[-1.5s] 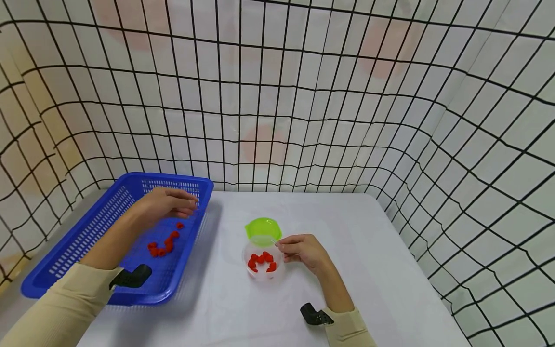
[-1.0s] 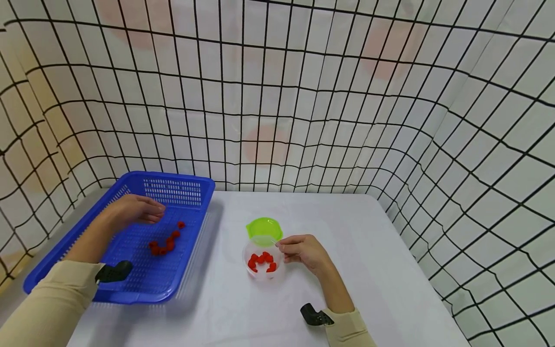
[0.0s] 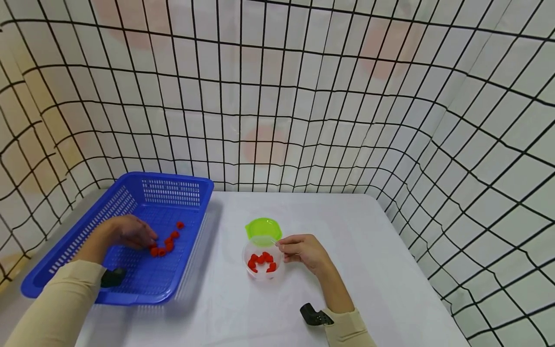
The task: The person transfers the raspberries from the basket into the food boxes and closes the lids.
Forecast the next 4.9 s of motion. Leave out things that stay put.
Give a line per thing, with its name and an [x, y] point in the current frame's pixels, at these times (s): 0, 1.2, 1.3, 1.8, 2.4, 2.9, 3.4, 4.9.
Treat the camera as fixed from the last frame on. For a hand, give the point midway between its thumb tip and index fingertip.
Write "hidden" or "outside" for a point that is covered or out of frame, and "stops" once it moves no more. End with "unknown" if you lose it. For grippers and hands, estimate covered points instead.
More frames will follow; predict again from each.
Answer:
red raspberry: [154, 246] [154, 246] [154, 246] [154, 245] [153, 232] [180, 212] [220, 223] [260, 262]
left hand: [159, 240] [158, 242] [158, 243] [159, 241] [160, 227] [187, 210] [226, 220] [266, 257]

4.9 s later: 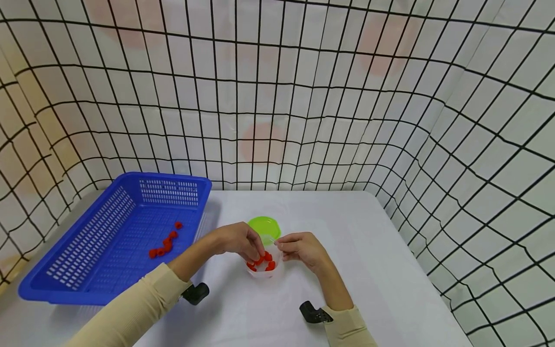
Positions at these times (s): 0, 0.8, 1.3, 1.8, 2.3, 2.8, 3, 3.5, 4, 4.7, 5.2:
left hand: [265, 256] [261, 238] [228, 210] [190, 197] [180, 201] [177, 216] [178, 220] [181, 222] [181, 225] [181, 226] [181, 221]

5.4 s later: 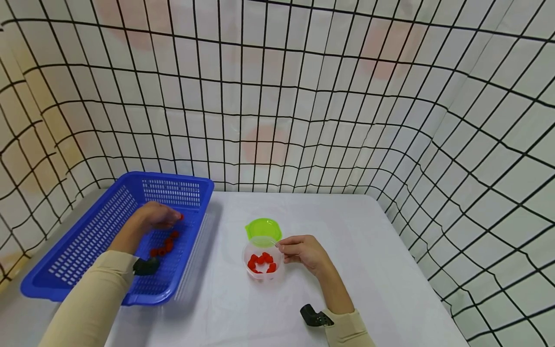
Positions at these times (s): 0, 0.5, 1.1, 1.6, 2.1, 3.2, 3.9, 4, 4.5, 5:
red raspberry: [181, 217] [181, 207] [201, 195] [240, 212] [262, 243] [265, 266] hidden hidden hidden hidden
left hand: [183, 219] [185, 207] [205, 195] [244, 212] [265, 240] [268, 251] [262, 236] [256, 229] [216, 205] [187, 208]

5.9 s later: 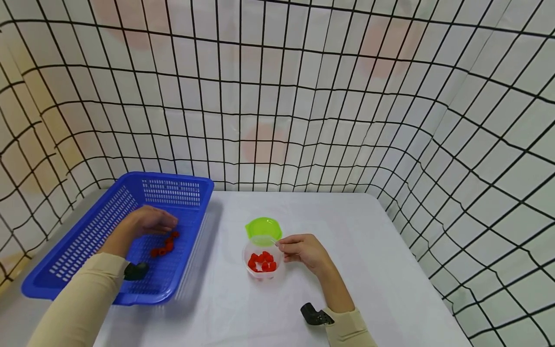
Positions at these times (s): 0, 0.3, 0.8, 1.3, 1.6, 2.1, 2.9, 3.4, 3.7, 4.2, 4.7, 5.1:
red raspberry: [175, 234] [175, 234] [175, 235] [175, 234] [176, 228] [177, 215] [216, 202] [245, 224] [253, 241] [260, 255] [259, 260] hidden
left hand: [179, 224] [180, 228] [179, 232] [180, 232] [180, 226] [182, 213] [218, 200] [249, 220] [258, 236] [264, 247] stops

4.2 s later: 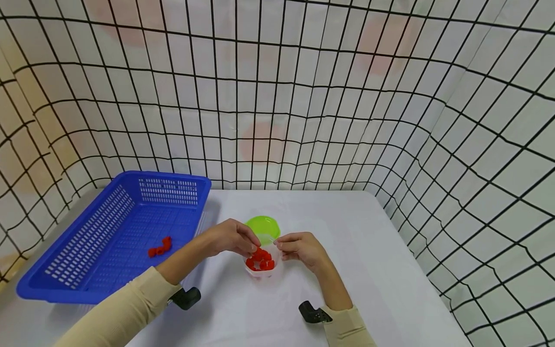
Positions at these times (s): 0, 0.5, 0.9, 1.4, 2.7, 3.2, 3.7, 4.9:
left hand: [262, 246] [263, 246] [261, 244] [243, 222] [165, 222] [154, 239] [157, 245] [154, 235]

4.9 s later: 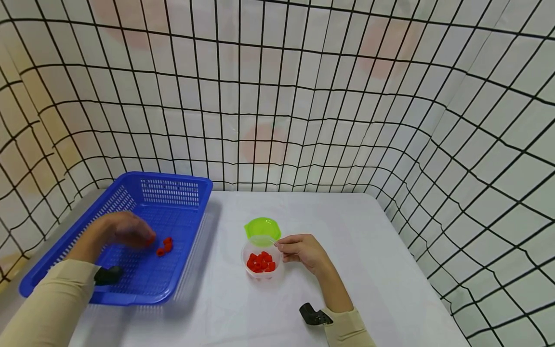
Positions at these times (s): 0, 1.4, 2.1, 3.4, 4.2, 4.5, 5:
red raspberry: [152, 242] [225, 222] [251, 241] [256, 239] hidden hidden hidden
left hand: [155, 236] [232, 219] [260, 235] [262, 235] [262, 234] [258, 226] [231, 204]

